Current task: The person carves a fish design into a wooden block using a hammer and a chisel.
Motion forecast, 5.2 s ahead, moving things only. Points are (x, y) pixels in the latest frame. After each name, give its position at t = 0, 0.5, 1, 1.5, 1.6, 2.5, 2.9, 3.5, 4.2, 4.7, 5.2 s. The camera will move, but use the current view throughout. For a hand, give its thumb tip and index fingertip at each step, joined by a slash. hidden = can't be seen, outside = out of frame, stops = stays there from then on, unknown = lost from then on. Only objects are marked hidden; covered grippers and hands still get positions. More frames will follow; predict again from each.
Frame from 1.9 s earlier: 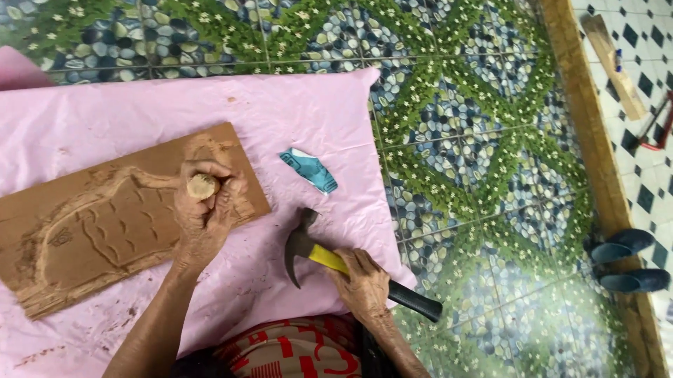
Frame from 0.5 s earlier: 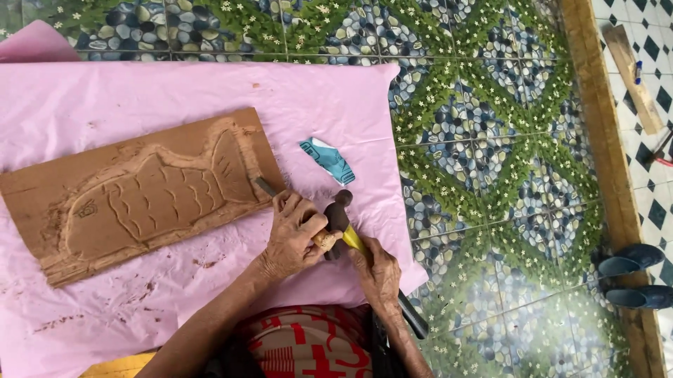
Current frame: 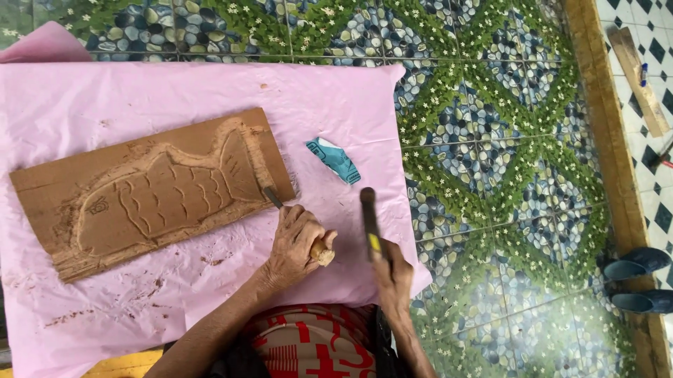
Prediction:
claw hammer with yellow and black handle: (374, 242) (374, 292) (366, 296) (376, 302) (390, 314) (376, 296) (376, 300) (397, 317) (388, 304) (380, 299) (373, 288)
wooden-handled chisel: (298, 226) (296, 223) (294, 225) (296, 224) (296, 222) (293, 218) (295, 227) (292, 223) (292, 219) (284, 217) (281, 213)
left hand: (335, 231)/(321, 239) (335, 227)/(321, 234) (331, 223)/(316, 234) (332, 222)/(318, 232) (332, 222)/(319, 232) (332, 222)/(319, 231) (332, 228)/(320, 239) (327, 221)/(315, 233) (328, 219)/(317, 230) (321, 217)/(309, 229) (322, 217)/(312, 224)
right hand: (378, 255)/(376, 244) (370, 299)/(368, 281) (367, 299)/(362, 289) (370, 305)/(371, 298) (367, 283)/(377, 311) (365, 299)/(370, 291) (366, 307)/(368, 299) (386, 317)/(386, 296) (364, 294)/(372, 290) (357, 299)/(362, 287) (362, 293)/(364, 284)

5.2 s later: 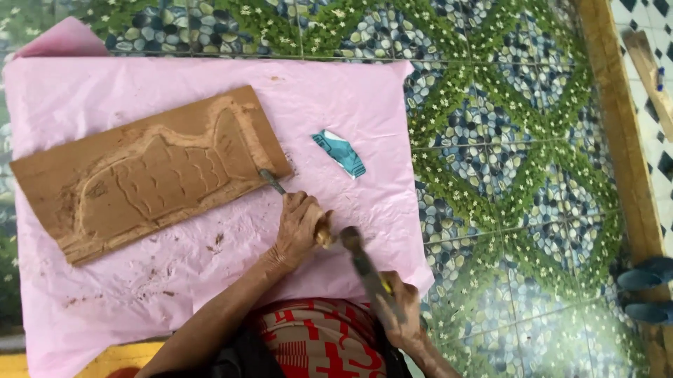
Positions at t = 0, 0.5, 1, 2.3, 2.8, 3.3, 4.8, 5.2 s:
claw hammer with yellow and black handle: (383, 286) (406, 261) (358, 165) (348, 216) (349, 217) (349, 216) (327, 91) (320, 86)
wooden-handled chisel: (294, 207) (258, 157) (219, 117) (272, 152) (277, 152) (277, 153) (277, 161) (277, 165)
wooden block with fish carving: (156, 173) (156, 173) (155, 172) (184, 198) stops
left hand: (334, 212)/(324, 219) (287, 145)/(266, 131) (234, 68)/(219, 66) (283, 104)/(279, 130) (268, 104)/(281, 115) (282, 111)/(273, 115) (272, 138)/(281, 141) (273, 142)/(280, 146)
right hand: (371, 290)/(373, 282) (412, 266)/(393, 266) (348, 179)/(340, 174) (349, 224)/(349, 233) (350, 225)/(351, 234) (348, 225)/(351, 236) (337, 97)/(341, 105) (334, 95)/(335, 107)

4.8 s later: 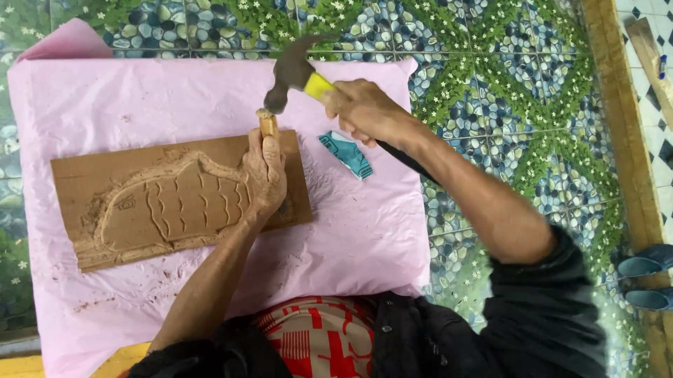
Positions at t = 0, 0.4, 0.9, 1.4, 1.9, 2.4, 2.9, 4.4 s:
claw hammer with yellow and black handle: (320, 88) (313, 84) (308, 50) (305, 29) (303, 73) (307, 36) (304, 75) (329, 37)
wooden-handled chisel: (274, 160) (274, 164) (272, 166) (275, 165) (274, 166) (277, 169) (275, 167) (280, 174)
left hand: (268, 138)/(277, 140) (269, 141)/(277, 145) (267, 144)/(273, 145) (267, 143)/(274, 148) (266, 144)/(274, 147) (269, 145)/(276, 144) (269, 146)/(277, 148) (272, 148)/(282, 154)
right hand: (330, 94)/(334, 102) (327, 92)/(328, 104) (316, 62)/(320, 75) (310, 54)/(309, 54) (316, 77)/(327, 97) (313, 54)/(326, 78) (316, 82)/(331, 100) (334, 71)/(336, 79)

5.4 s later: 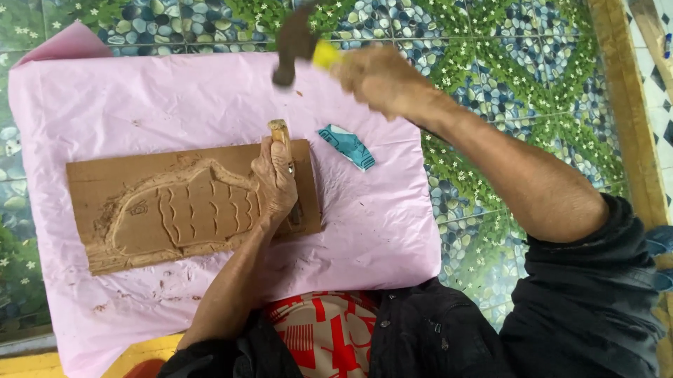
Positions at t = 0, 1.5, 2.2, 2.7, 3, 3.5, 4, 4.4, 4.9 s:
claw hammer with yellow and black handle: (327, 56) (338, 42) (333, 100) (340, 36) (334, 89) (344, 80) (379, 115) (377, 164) (378, 165)
wooden-handled chisel: (286, 170) (286, 171) (285, 173) (286, 173) (287, 176) (287, 170) (255, 176) (290, 185) (286, 186)
left hand: (277, 144)/(287, 149) (276, 145)/(285, 148) (275, 143)/(286, 152) (275, 146)/(287, 157) (282, 147)/(287, 153) (277, 142)/(287, 150) (233, 174)/(262, 144) (273, 179)/(300, 162) (279, 169)/(295, 163)
right hand: (334, 71)/(350, 92) (337, 60)/(350, 83) (364, 119)/(358, 127) (356, 60)/(356, 81) (348, 98)/(355, 115) (355, 98)/(361, 115) (381, 125)/(387, 150) (381, 171)/(395, 189) (382, 175)/(397, 193)

